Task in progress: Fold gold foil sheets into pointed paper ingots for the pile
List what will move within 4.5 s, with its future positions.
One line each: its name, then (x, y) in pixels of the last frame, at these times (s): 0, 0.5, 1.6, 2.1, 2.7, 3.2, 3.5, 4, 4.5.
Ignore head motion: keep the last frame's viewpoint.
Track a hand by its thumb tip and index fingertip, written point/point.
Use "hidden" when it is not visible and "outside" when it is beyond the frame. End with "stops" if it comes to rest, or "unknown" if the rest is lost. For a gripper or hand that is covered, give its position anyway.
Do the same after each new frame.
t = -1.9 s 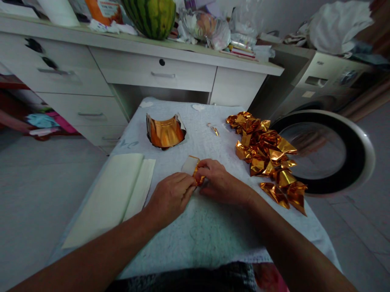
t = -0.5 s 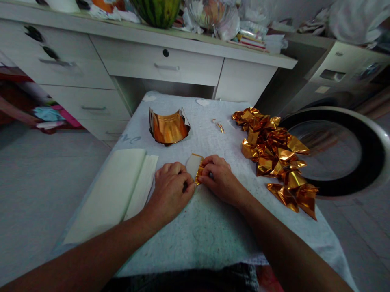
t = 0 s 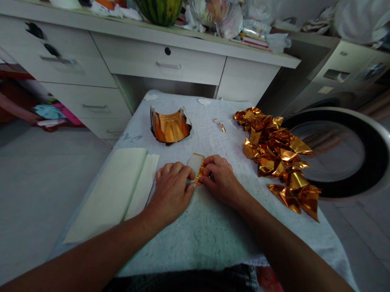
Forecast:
left hand: (192, 183)/(193, 180) (192, 184)/(199, 178) (195, 183)/(200, 181) (194, 184)/(200, 181) (194, 183)/(199, 180) (194, 183)/(202, 179) (195, 183)/(203, 181) (191, 183)/(201, 181) (191, 185)/(203, 176)
right hand: (201, 178)/(205, 180) (201, 178)/(205, 178) (204, 177)/(202, 167) (212, 175)/(200, 161) (203, 178)/(201, 158) (215, 177)/(204, 160) (216, 161)/(210, 161) (208, 165)/(203, 166) (209, 166)/(203, 161)

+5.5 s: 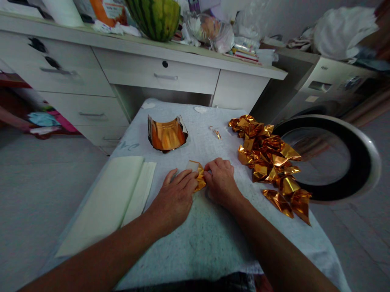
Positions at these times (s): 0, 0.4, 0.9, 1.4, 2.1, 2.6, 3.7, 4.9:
partly folded gold foil sheet with white backing: (196, 175) (195, 172) (194, 185) (189, 176) (196, 177) (200, 178) (196, 180) (193, 177)
left hand: (188, 193)/(200, 184) (193, 189)/(199, 185) (183, 174)/(187, 176) (176, 164)/(178, 164) (182, 172)/(181, 166) (190, 182)/(196, 180) (185, 181)/(196, 178) (184, 181)/(190, 185)
right hand: (205, 172)/(204, 172) (205, 173)/(202, 174) (200, 176)/(198, 177) (202, 176)/(201, 176) (205, 172)/(204, 174) (208, 168)/(210, 169) (211, 189)/(200, 184) (195, 185)/(196, 189)

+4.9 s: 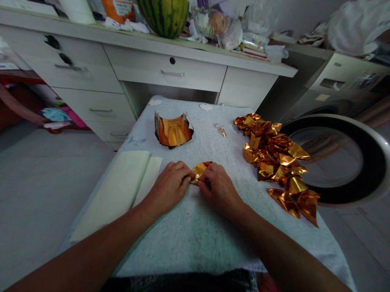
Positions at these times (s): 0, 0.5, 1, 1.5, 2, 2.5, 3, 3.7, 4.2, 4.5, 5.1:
right hand: (200, 181)/(201, 185) (201, 181)/(201, 185) (201, 180)/(201, 184) (201, 180)/(202, 184) (202, 180)/(201, 180) (202, 181)/(200, 181) (202, 181)/(200, 180) (198, 181)/(199, 179) (208, 185)/(198, 176) (209, 187)/(198, 185) (206, 195)/(198, 194)

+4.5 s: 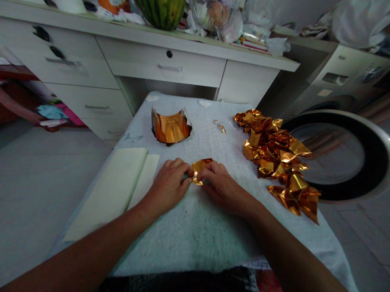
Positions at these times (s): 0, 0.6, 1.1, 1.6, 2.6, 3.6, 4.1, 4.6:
right hand: (207, 185)/(197, 183) (205, 193)/(196, 192) (208, 186)/(205, 188) (202, 181)/(201, 182) (199, 179)/(199, 181) (196, 178)/(199, 179) (201, 180)/(197, 174) (212, 186)/(199, 173)

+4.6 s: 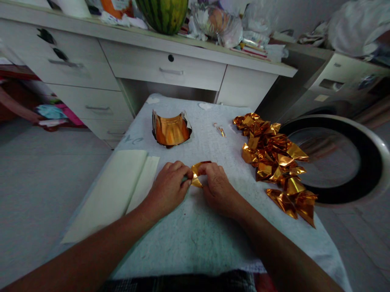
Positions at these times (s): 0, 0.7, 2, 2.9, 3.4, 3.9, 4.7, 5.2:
left hand: (188, 180)/(192, 180) (192, 178)/(192, 181) (187, 171)/(189, 169) (185, 172)/(195, 162) (187, 178)/(194, 167) (188, 187)/(198, 180) (192, 191)/(204, 185) (198, 190)/(204, 192)
right hand: (211, 189)/(198, 176) (218, 157)/(213, 161) (210, 169)/(212, 167) (208, 177)/(196, 166) (208, 179)/(200, 168) (205, 178)/(195, 166) (207, 178)/(196, 169) (206, 178)/(194, 175)

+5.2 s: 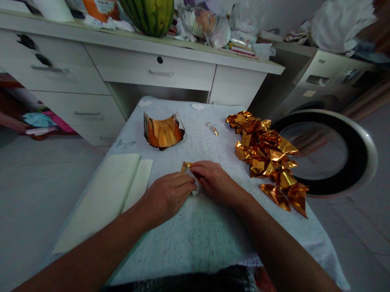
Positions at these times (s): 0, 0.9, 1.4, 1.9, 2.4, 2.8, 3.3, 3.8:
left hand: (192, 190)/(199, 191) (193, 183)/(198, 179) (191, 183)/(197, 172) (188, 182)/(194, 172) (189, 184)/(188, 186) stops
right hand: (200, 178)/(188, 176) (207, 186)/(199, 187) (197, 186)/(200, 189) (197, 186)/(200, 184) (197, 186)/(199, 184) (201, 182)/(198, 184) (201, 182)/(198, 185) (197, 185)/(199, 184)

